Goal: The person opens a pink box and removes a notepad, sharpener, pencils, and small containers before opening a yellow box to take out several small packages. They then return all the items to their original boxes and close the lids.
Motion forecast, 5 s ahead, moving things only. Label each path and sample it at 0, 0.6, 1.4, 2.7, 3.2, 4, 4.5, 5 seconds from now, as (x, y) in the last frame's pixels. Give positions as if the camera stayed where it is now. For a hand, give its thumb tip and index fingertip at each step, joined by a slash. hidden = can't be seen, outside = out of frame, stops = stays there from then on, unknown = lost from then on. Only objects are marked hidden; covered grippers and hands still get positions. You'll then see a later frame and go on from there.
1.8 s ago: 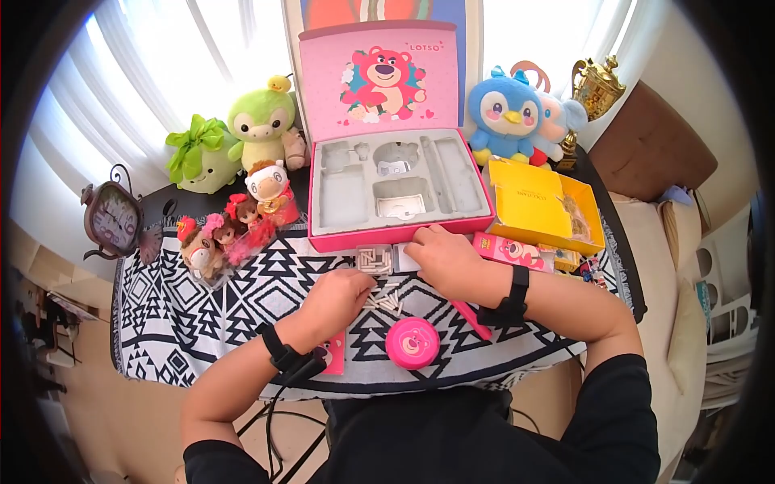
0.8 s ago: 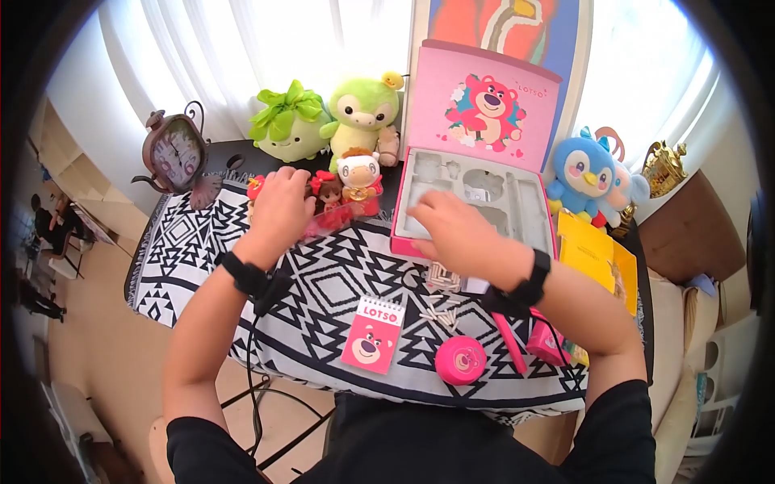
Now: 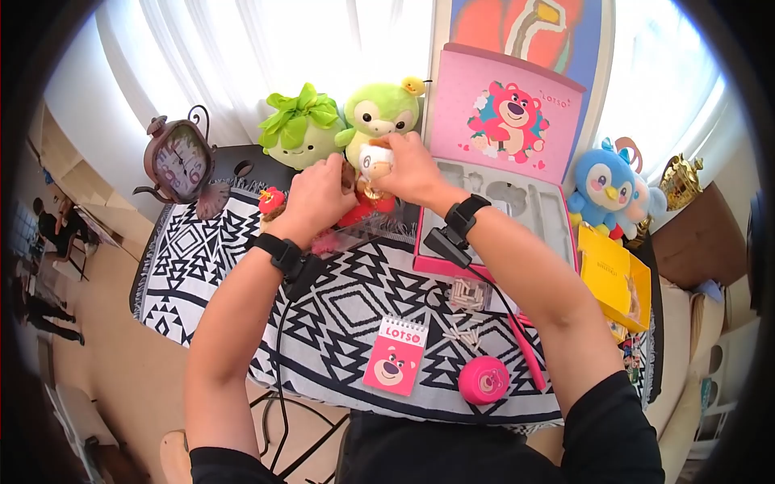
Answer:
white plush horse with red pouch: (375, 175) (389, 277) stops
small doll in red dress: (354, 203) (316, 301) (335, 292) (335, 292) (327, 257) (345, 274) (331, 248) (320, 251)
small doll in pink dress: (318, 226) (318, 226) (315, 230) (343, 364) (339, 322) stops
tan plush horse with red hat: (271, 208) (271, 208) (279, 222) (279, 320) (287, 271) (297, 288) stops
left hand: (347, 192)/(338, 170) (317, 296)/(311, 268) (283, 233)/(267, 201) (277, 314)/(282, 282) (286, 267)/(272, 239) (354, 328)/(366, 308) (331, 290)/(343, 272) (386, 349)/(391, 328)
right hand: (372, 179)/(376, 141) (391, 277)/(380, 223) (322, 226)/(316, 204) (349, 369)/(334, 342) (347, 302)/(324, 278) (566, 362)/(562, 344) (564, 374)/(561, 359) (544, 379)/(544, 364)

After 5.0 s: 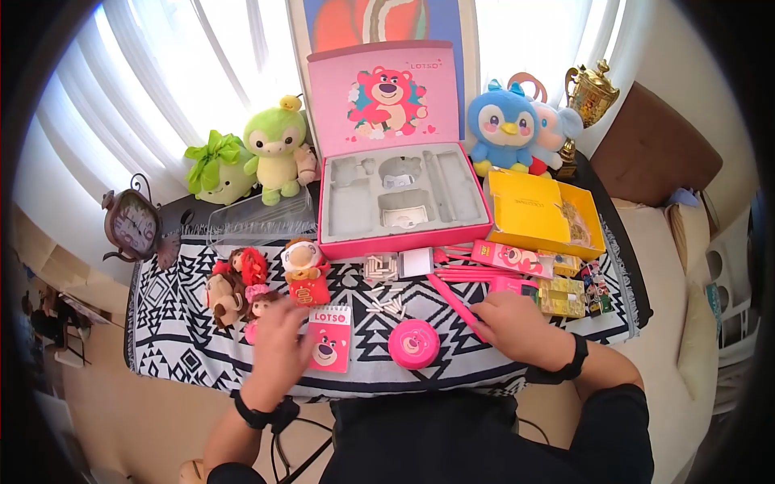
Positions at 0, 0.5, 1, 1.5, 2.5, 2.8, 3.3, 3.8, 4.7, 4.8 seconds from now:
pink pen-shaped electric eraser: (457, 306) (454, 305) (459, 312) (462, 315) (448, 169) (435, 175) (436, 181) (433, 192) stops
pink boxy pencil sharpener: (512, 289) (512, 289) (512, 289) (512, 289) (512, 289) (512, 289) (512, 289) (512, 289) (406, 202) (401, 202)
left hand: (308, 331)/(305, 311) (344, 328)/(341, 299) (385, 290)/(389, 268) (365, 286)/(365, 278) (390, 257)/(394, 227) (386, 255)/(393, 227) (385, 257)/(394, 227) (406, 320)/(416, 279) (422, 370)/(440, 323) (423, 372)/(440, 324)
right hand: (477, 330)/(472, 315) (474, 339)/(469, 313) (474, 351)/(481, 325) (483, 347)/(487, 333) (463, 189)/(460, 181) (450, 204)/(448, 200) (442, 217)/(447, 210) (471, 292)/(460, 261) (424, 222)/(404, 185) (417, 217)/(397, 185)

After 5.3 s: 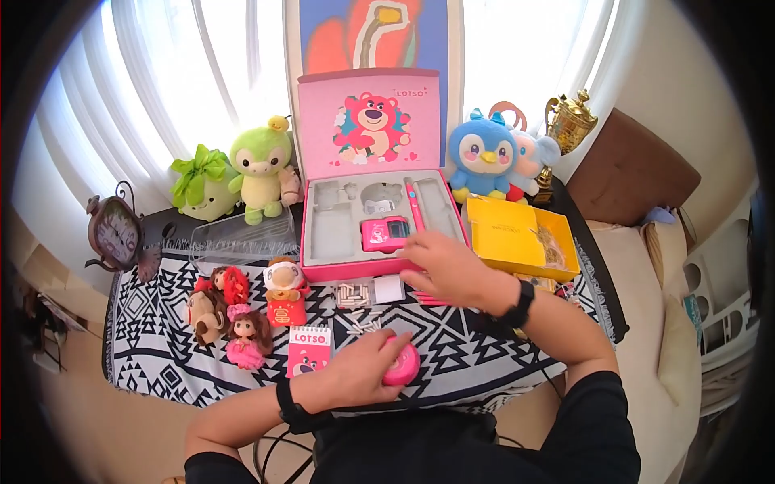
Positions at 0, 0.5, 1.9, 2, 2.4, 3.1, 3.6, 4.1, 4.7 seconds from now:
round pink mini desk vacuum: (398, 361) (390, 181) (380, 198) stops
pink Lotso spiral notepad: (309, 353) (309, 353) (318, 377) (317, 378) (323, 382) (320, 282) (326, 229) stops
left hand: (397, 385)/(408, 334) (396, 194)/(381, 155) (326, 347)/(327, 325) (326, 348)/(327, 327) (326, 357)/(308, 345) (294, 254)/(293, 246) (302, 292)/(303, 264) (338, 338)/(340, 329) (350, 339)/(350, 333)
right hand: (406, 276)/(400, 250) (396, 189)/(388, 164) (372, 339)/(378, 330) (366, 348)/(369, 339) (360, 404)/(352, 391) (352, 308)/(336, 285) (341, 249)/(332, 243) (386, 315)/(387, 310) (386, 323)/(382, 318)

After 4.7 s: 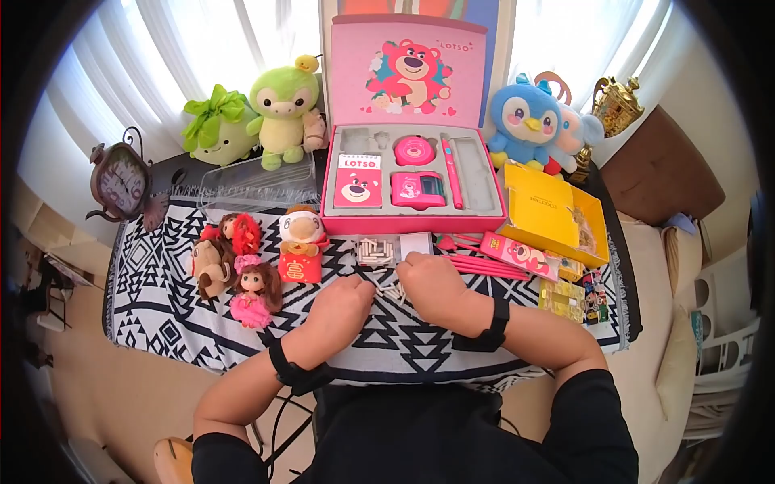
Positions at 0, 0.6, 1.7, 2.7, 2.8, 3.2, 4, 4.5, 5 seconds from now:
bunch of white eraser refills: (389, 289) (392, 291) (389, 289) (390, 288) (391, 288) (393, 290) (379, 253) (394, 293) (394, 293)
left hand: (368, 301)/(369, 294) (370, 251)/(364, 248) (368, 293)/(368, 281) (374, 289)/(377, 285) (372, 291)/(376, 285) (375, 291)/(378, 286) (368, 253)/(360, 254) (374, 283)/(372, 282) (367, 273)/(365, 266)
right hand: (409, 286)/(405, 280) (392, 250)/(391, 248) (404, 283)/(406, 280) (410, 281)/(409, 281) (409, 288)/(407, 285) (404, 281)/(405, 280) (400, 261)/(396, 258) (411, 302)/(409, 296) (409, 304)/(408, 302)

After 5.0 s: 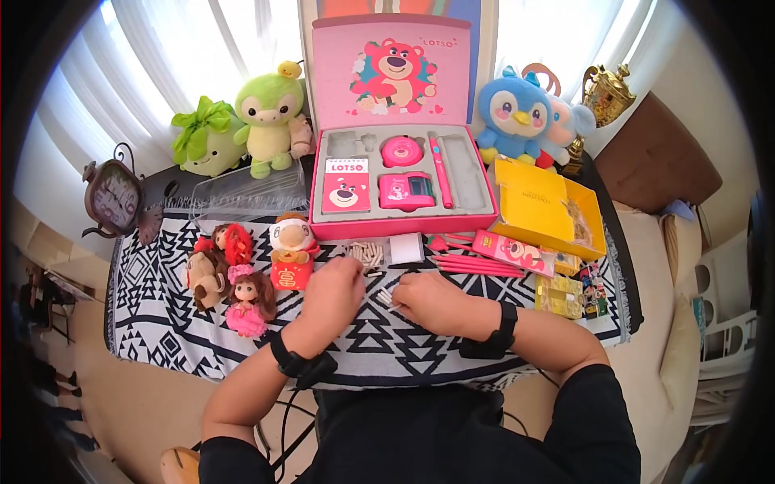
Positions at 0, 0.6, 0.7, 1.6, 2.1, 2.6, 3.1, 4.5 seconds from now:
small clear eraser refill case: (385, 252) (385, 252) (385, 252) (385, 252) (385, 252) (385, 252) (385, 252) (402, 288)
bunch of white eraser refills: (386, 296) (362, 253) (359, 252) (364, 255) (364, 255) (364, 255) (364, 255) (390, 285)
left hand: (358, 277)/(356, 271) (353, 260)/(349, 257) (353, 267)/(351, 263) (353, 263)/(345, 264) (357, 269)/(351, 269) (379, 302)/(382, 294) (357, 295)/(358, 287) (373, 294)/(369, 283)
right hand: (402, 307)/(401, 305) (377, 255)/(380, 255) (372, 257)/(375, 257) (386, 295)/(388, 292) (387, 289)/(388, 289) (377, 247)/(382, 249) (385, 298)/(392, 294) (430, 284)/(433, 261)

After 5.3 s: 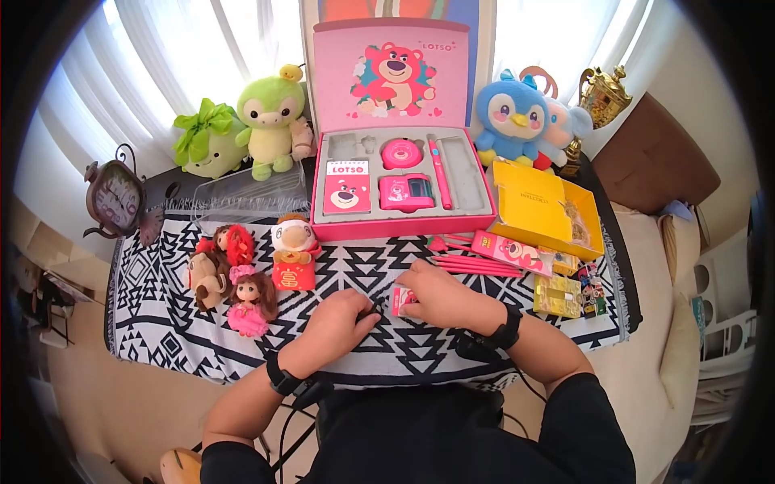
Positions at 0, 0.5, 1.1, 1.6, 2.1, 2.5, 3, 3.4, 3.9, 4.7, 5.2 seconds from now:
small clear eraser refill case: (406, 300) (414, 285) (411, 259) (418, 249) (385, 253) (351, 188) (335, 147) stops
left hand: (375, 313)/(367, 309) (387, 288)/(386, 284) (410, 310)/(413, 277) (412, 318)/(418, 295) (376, 241)/(376, 233) (345, 218)/(338, 202) (359, 259)/(350, 218) (345, 253)/(347, 218) (307, 253)/(291, 215) (363, 258)/(351, 215) (362, 267)/(351, 216)
right hand: (402, 311)/(399, 285) (400, 276)/(399, 278) (409, 245)/(402, 258) (426, 226)/(414, 229) (390, 260)/(392, 224) (373, 210)/(360, 189) (344, 152)/(345, 151) (354, 157)/(348, 156) (443, 252)/(444, 250) (417, 195)/(417, 190) (378, 139)/(374, 136)

